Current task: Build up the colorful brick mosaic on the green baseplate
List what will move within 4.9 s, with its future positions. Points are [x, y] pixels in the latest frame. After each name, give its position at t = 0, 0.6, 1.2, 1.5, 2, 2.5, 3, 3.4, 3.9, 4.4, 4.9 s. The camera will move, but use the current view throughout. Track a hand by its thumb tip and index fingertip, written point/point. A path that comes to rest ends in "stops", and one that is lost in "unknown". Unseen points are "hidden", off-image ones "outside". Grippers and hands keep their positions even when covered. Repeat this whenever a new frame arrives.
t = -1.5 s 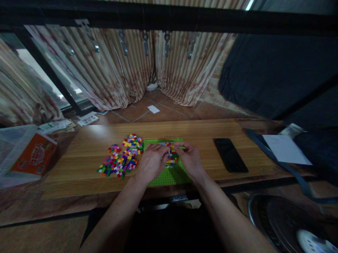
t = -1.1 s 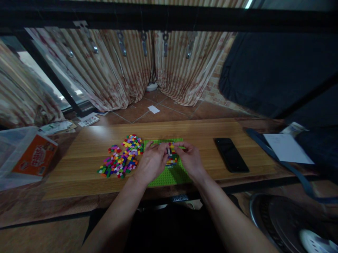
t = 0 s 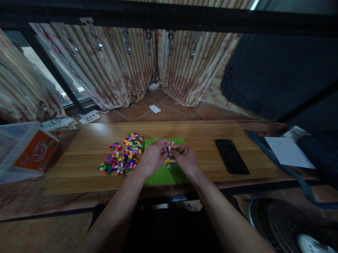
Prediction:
small blue brick: hidden hidden hidden hidden hidden hidden hidden [148, 143] [152, 146] [155, 144] [158, 145]
left hand: [165, 154]/[169, 147] [150, 144]/[153, 140] [127, 163]/[132, 162] [132, 166]/[133, 163] [132, 162]/[133, 158] [136, 165]/[132, 153] [137, 158]/[135, 157] [144, 140]/[150, 140] [152, 148]/[152, 143] [158, 149]/[156, 147] [163, 148]/[161, 150]
right hand: [171, 150]/[170, 149] [169, 152]/[170, 150] [173, 146]/[175, 146] [169, 147]/[170, 147] [168, 147]/[170, 148] [168, 148]/[169, 149] [167, 146]/[168, 147] [152, 151]/[152, 145] [155, 150]/[153, 147] [158, 147]/[158, 146] [161, 145]/[161, 148]

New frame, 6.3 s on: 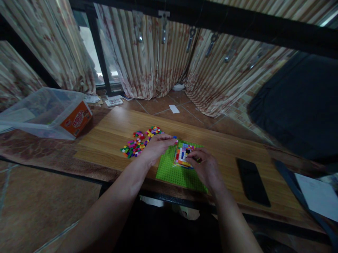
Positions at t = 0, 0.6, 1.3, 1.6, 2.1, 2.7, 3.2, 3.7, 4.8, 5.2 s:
small blue brick: [175, 138] [181, 142] [187, 147] [188, 148] [179, 142] [177, 142] [177, 142] [179, 144] [188, 146] [187, 145]
left hand: [181, 141]/[176, 142] [186, 146]/[180, 148] [189, 153]/[188, 154] [190, 154]/[189, 155] [181, 148]/[180, 149] [180, 148]/[179, 149] [180, 148]/[179, 149] [181, 150]/[180, 151] [192, 151]/[189, 151] [192, 151]/[188, 152]
right hand: [186, 157]/[187, 159] [186, 157]/[188, 160] [188, 150]/[187, 152] [192, 151]/[190, 153] [190, 159]/[188, 160] [188, 158]/[186, 159] [188, 156]/[191, 157] [187, 155]/[191, 156] [189, 152]/[188, 152] [188, 151]/[188, 152]

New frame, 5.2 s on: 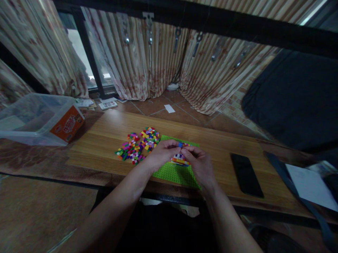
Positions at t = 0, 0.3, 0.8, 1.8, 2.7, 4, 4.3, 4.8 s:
small blue brick: [181, 144] [181, 144] [181, 143] [171, 141] [170, 141] [176, 146] [178, 148] [190, 143]
left hand: [185, 150]/[181, 151] [185, 148]/[180, 151] [187, 148]/[183, 150] [176, 145]/[173, 147] [174, 146]/[173, 146] [176, 152]/[177, 151] [180, 150]/[179, 154] [168, 143]/[170, 150]
right hand: [181, 150]/[182, 151] [181, 151]/[182, 151] [184, 149]/[183, 151] [185, 158]/[184, 159] [187, 155]/[188, 158] [186, 150]/[185, 149] [177, 154]/[176, 147] [190, 147]/[189, 143]

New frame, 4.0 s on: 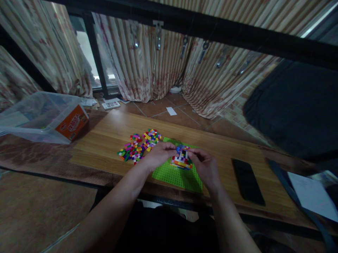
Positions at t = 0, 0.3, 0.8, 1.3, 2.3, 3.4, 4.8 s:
small blue brick: [178, 149] [181, 151] [193, 147] [175, 155] hidden hidden hidden
left hand: [178, 154]/[179, 154] [182, 153]/[182, 157] [171, 145]/[172, 152] [172, 155]/[172, 159] [172, 156]/[173, 159] [170, 133]/[183, 142] [173, 152]/[176, 156]
right hand: [189, 153]/[187, 153] [179, 156]/[179, 150] [192, 150]/[191, 147] [175, 158]/[172, 152] [180, 155]/[174, 153] [173, 156]/[171, 153] [181, 158]/[177, 157]

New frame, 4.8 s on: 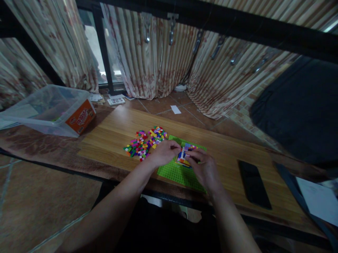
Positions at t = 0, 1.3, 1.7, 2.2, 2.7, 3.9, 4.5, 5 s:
left hand: [179, 150]/[182, 154] [179, 152]/[183, 154] [179, 152]/[182, 154] [183, 154]/[181, 153] [184, 154]/[182, 155] [179, 151]/[180, 153] [141, 129]/[141, 132] [129, 140]/[133, 137]

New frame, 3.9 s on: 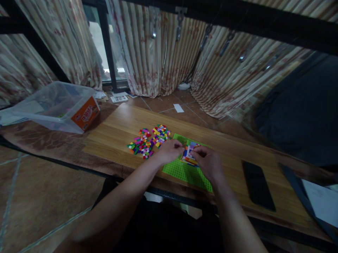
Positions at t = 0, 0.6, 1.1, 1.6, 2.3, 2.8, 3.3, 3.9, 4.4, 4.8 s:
small green brick: hidden hidden hidden hidden [165, 138] [188, 144] [174, 134] [177, 140] [183, 148] [185, 147]
small magenta brick: hidden hidden hidden hidden [163, 136] [184, 143] [171, 133] [175, 140] [180, 147] [181, 147]
left hand: [183, 149]/[184, 152] [144, 126]/[144, 129] [132, 138]/[136, 135] unknown
right hand: [191, 152]/[191, 154] [191, 153]/[190, 157] [192, 151]/[192, 154] [191, 151]/[191, 153] [184, 148]/[182, 147] [191, 146]/[189, 146] [192, 155]/[188, 157] [186, 156]/[184, 159] [187, 154]/[185, 158] [188, 154]/[183, 156]

